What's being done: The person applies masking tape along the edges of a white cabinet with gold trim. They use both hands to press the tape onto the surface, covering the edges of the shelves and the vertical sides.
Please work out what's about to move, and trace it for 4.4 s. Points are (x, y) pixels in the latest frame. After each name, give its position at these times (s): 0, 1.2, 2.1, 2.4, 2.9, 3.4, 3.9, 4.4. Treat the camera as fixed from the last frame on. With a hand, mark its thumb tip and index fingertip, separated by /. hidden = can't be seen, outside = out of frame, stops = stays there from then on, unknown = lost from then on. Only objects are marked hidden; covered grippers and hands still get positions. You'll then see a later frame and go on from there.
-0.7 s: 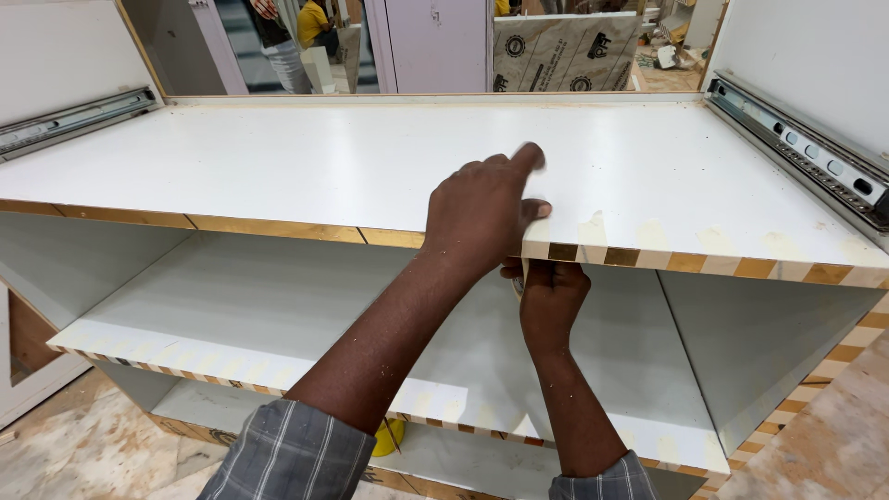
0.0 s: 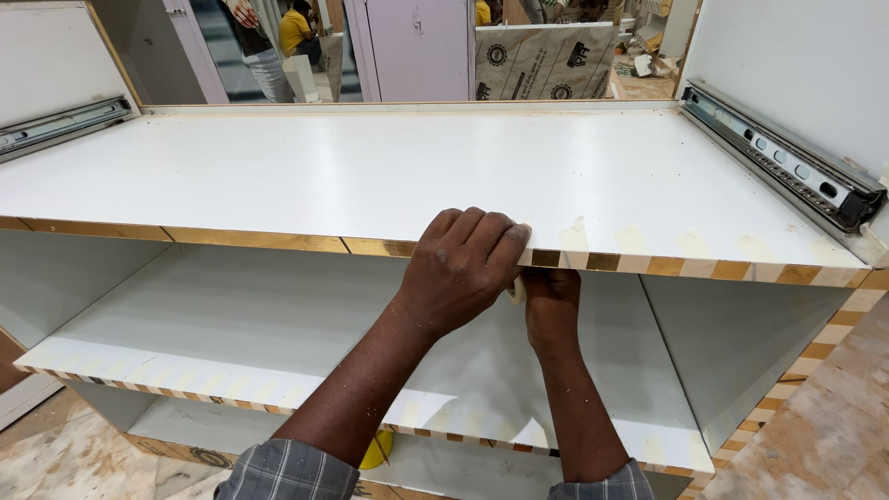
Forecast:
roll of masking tape: (517, 289) (446, 347) (473, 302) (462, 295) (458, 295) (465, 291) (471, 288) (476, 285)
left hand: (513, 244)/(515, 224) (450, 339)/(439, 299) (471, 232)/(461, 233) (469, 222)/(455, 225) (470, 219)/(456, 221) (480, 221)/(467, 224) (473, 216)/(465, 185) (476, 272)/(467, 234)
right hand: (526, 262)/(521, 255) (427, 360)/(448, 304) (470, 287)/(483, 263) (457, 282)/(466, 263) (460, 272)/(467, 262) (479, 256)/(478, 248) (474, 254)/(481, 239) (482, 260)/(489, 248)

